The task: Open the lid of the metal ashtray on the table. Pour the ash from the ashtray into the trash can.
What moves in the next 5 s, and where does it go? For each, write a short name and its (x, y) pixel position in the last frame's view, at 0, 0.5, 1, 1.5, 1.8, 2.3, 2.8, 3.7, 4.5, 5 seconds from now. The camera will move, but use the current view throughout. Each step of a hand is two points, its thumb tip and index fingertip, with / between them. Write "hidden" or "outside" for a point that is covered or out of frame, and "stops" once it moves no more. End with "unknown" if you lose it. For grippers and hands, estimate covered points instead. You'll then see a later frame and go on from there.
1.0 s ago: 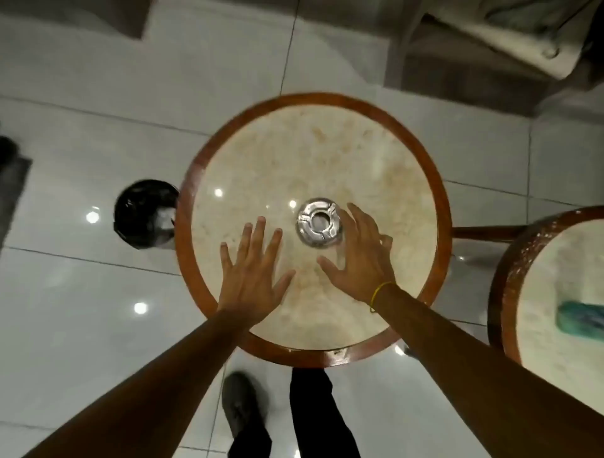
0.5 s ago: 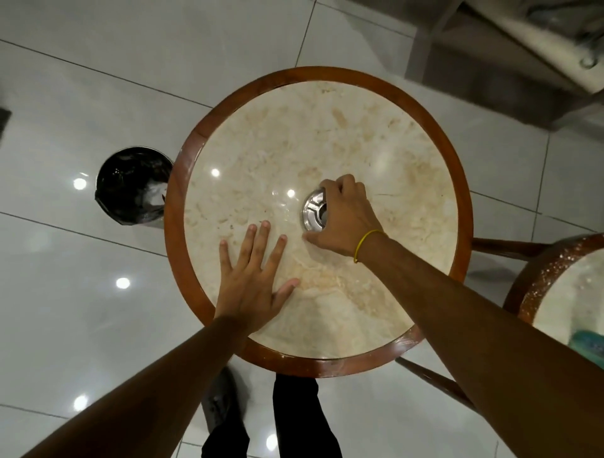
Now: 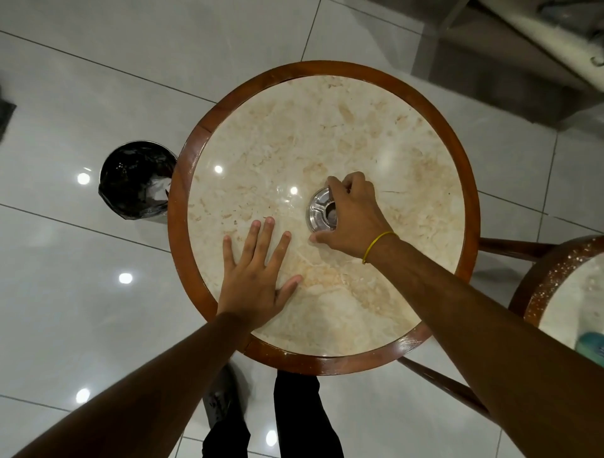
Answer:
round metal ashtray lid with center hole: (330, 211) (332, 216) (330, 220) (331, 220) (332, 220) (336, 220) (338, 217) (424, 189) (414, 209) (414, 209)
round metal ashtray bowl: hidden hidden hidden hidden hidden hidden (337, 220) (337, 220) (339, 216) (303, 190)
right hand: (309, 241)/(328, 188) (341, 215)/(340, 199) (335, 218)/(339, 201) (335, 219)/(340, 202) (336, 218)/(343, 202) (341, 216)/(342, 198) (341, 220)/(346, 214) (436, 216)/(432, 209) (366, 212)/(368, 212) (329, 188)/(325, 177)

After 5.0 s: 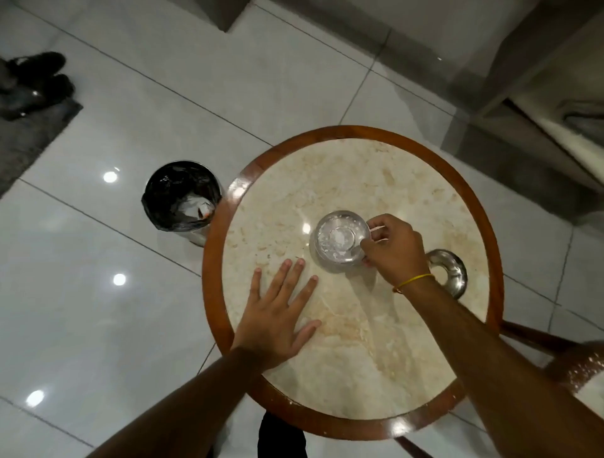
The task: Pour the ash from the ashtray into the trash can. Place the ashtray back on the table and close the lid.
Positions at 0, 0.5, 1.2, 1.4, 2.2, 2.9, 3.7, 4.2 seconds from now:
round metal ashtray bowl: (341, 239) (245, 167) (162, 170) (162, 170) (160, 171) (162, 175) (180, 160) (329, 200)
left hand: (316, 318)/(311, 273) (271, 280)/(263, 243) stops
right hand: (367, 243)/(365, 233) (267, 171)/(258, 160) (175, 171)/(168, 162) (177, 171)/(167, 163) (176, 172)/(166, 166) (174, 174)/(170, 166) (196, 162)/(196, 151) (345, 208)/(351, 207)

